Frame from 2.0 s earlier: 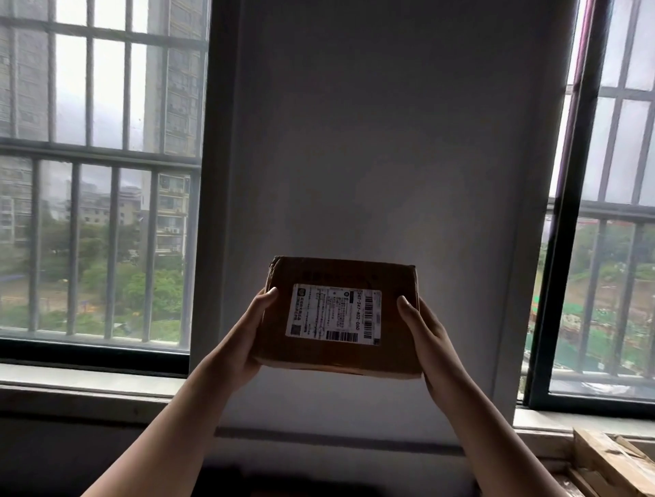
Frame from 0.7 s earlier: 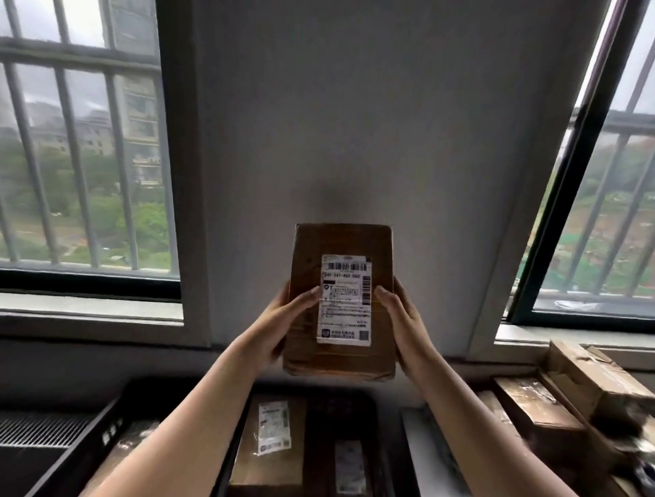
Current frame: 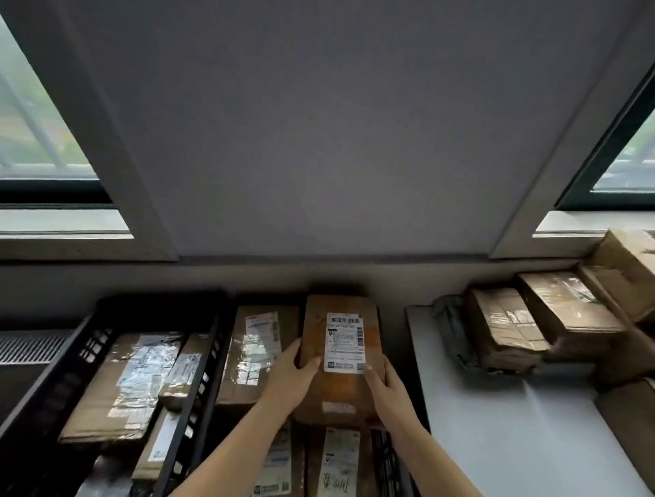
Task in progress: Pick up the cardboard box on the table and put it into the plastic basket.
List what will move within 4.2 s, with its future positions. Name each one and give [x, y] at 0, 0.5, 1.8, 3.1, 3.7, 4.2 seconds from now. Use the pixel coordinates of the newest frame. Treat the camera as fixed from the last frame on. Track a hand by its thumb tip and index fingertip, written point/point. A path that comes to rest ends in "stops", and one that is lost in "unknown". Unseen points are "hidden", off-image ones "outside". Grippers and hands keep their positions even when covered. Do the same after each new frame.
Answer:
brown cardboard box with orange tape: [342, 357] [337, 349] [340, 329] stops
small crumpled cardboard box: [629, 272] [629, 272] [629, 272] [606, 281] [597, 297] [485, 224]
left hand: [319, 354]/[311, 337] [324, 374]/[321, 350] [579, 327]/[571, 316] outside/[641, 281] outside/[650, 281] [552, 229]/[509, 168]
right hand: [363, 361]/[373, 352] [357, 375]/[374, 350] [608, 351]/[601, 338] outside outside [597, 251]/[635, 207]

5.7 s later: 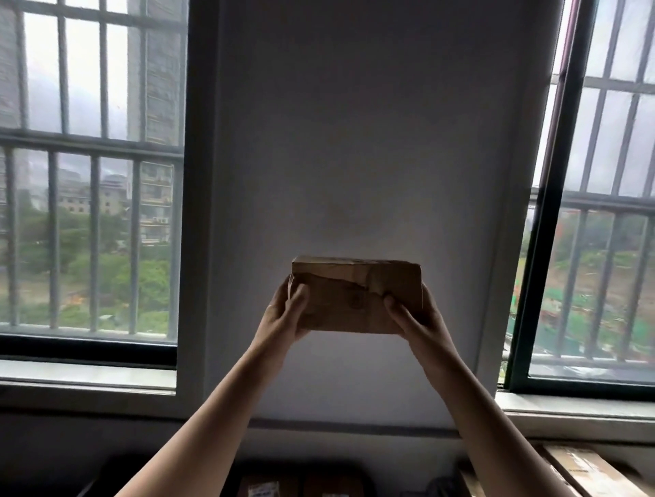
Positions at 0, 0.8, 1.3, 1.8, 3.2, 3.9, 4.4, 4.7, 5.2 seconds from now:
small crumpled cardboard box: [356, 295] [330, 300] [330, 301] [311, 300] [312, 308] [318, 320] [322, 324] [309, 384] outside
left hand: [309, 284]/[309, 273] [297, 301]/[294, 284] [294, 284]/[297, 276] [312, 318]/[290, 277] [254, 318]/[255, 295] [263, 297]/[263, 306] [275, 294]/[269, 305] [275, 336]/[271, 342] [289, 462]/[281, 464]
right hand: [384, 299]/[389, 277] [394, 306]/[406, 271] [339, 319]/[367, 286] [315, 321]/[344, 289] [360, 346]/[373, 315] [357, 328]/[372, 292] [363, 330]/[378, 302] [363, 384]/[370, 360] outside

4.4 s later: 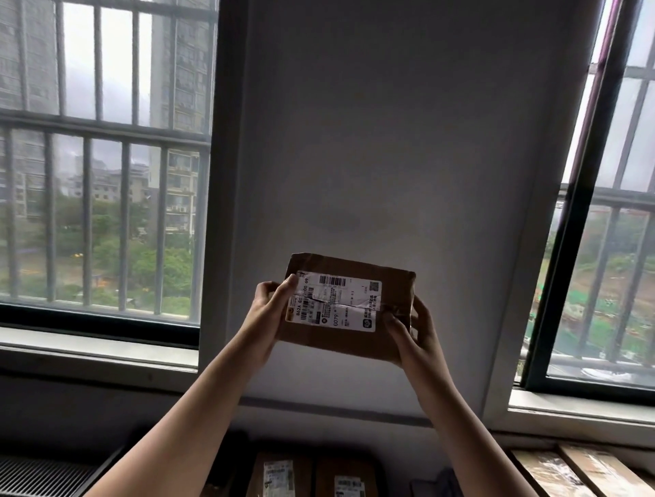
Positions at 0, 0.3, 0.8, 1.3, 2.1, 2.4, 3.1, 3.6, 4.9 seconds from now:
small crumpled cardboard box: [346, 307] [332, 364] outside outside outside outside outside outside outside
left hand: [300, 277]/[292, 288] [299, 317]/[293, 325] [308, 439]/[299, 441] outside [178, 451]/[165, 472] [103, 468]/[112, 466] outside outside outside
right hand: [385, 316]/[400, 290] [383, 368]/[389, 346] outside outside [219, 487]/[226, 477] [127, 494]/[146, 486] outside outside outside

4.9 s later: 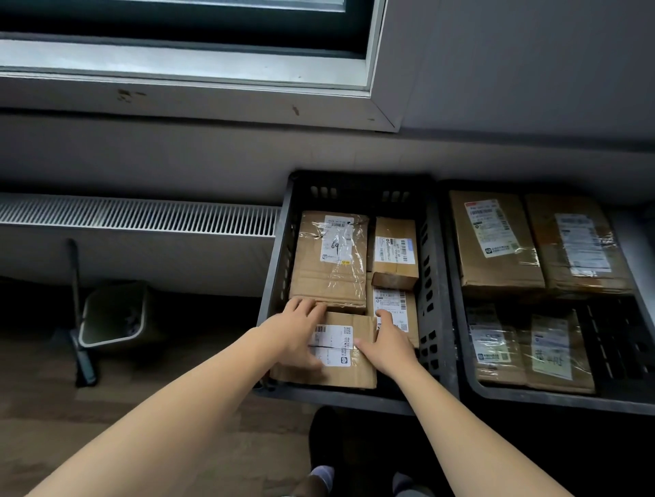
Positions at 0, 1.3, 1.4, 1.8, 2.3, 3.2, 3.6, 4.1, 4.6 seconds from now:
small crumpled cardboard box: [327, 349] [326, 350] [326, 350] [326, 351] [326, 351] [326, 348] [330, 350] [355, 366] hidden
left hand: [323, 365]/[322, 301] [299, 371]/[323, 306] [296, 379]/[321, 307] [303, 355]/[321, 309] [302, 363]/[322, 310] [319, 347]/[318, 306] [324, 336]/[319, 302] [406, 300]/[402, 295] outside
right hand: [355, 338]/[377, 312] [355, 385]/[333, 314] [353, 384]/[333, 313] [355, 385]/[334, 315] [355, 383]/[335, 317] [346, 340]/[349, 306] [354, 342]/[355, 306] [412, 321]/[408, 314] outside

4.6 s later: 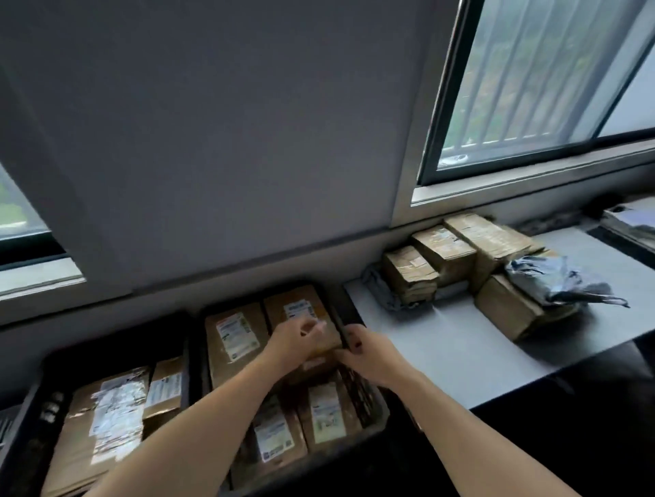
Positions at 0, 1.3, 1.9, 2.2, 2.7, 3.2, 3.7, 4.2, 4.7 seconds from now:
large ribbed cardboard box with clear tape: [483, 246] [483, 246] [482, 240] [495, 238] [513, 208] [524, 162] [508, 152] [421, 163] [380, 167]
left hand: [324, 324]/[323, 330] [487, 231]/[487, 246] [489, 236]/[480, 251] [498, 229]/[494, 229] [527, 191]/[504, 192] [545, 125]/[524, 119] [545, 109]/[525, 88] [429, 102]/[408, 88] [375, 143]/[348, 98]
right hand: [337, 351]/[341, 329] [537, 234]/[541, 235] [512, 238]/[510, 239] [522, 227]/[517, 227] [543, 182]/[535, 185] [577, 118]/[547, 119] [557, 110]/[554, 86] [483, 106]/[473, 73] [481, 78]/[441, 89]

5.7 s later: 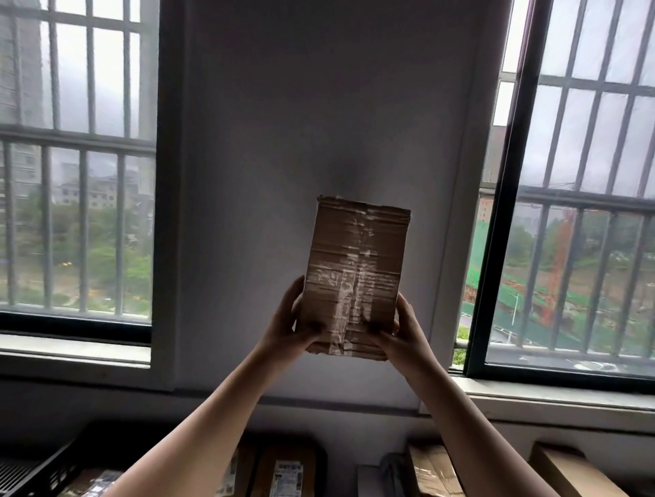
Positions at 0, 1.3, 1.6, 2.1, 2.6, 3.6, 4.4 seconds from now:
large ribbed cardboard box with clear tape: [354, 279] [346, 305] [341, 331] [344, 321] [343, 309] [330, 319] [301, 347]
left hand: [323, 334]/[310, 281] [299, 301]/[317, 303] [298, 296]/[319, 322] [306, 309]/[323, 322] [304, 309]/[315, 310] [317, 338]/[314, 318] [266, 326]/[237, 311]
right hand: [358, 328]/[372, 289] [389, 290]/[362, 300] [394, 300]/[372, 305] [374, 318]/[369, 323] [372, 319]/[371, 314] [348, 346]/[362, 305] [338, 378]/[336, 367]

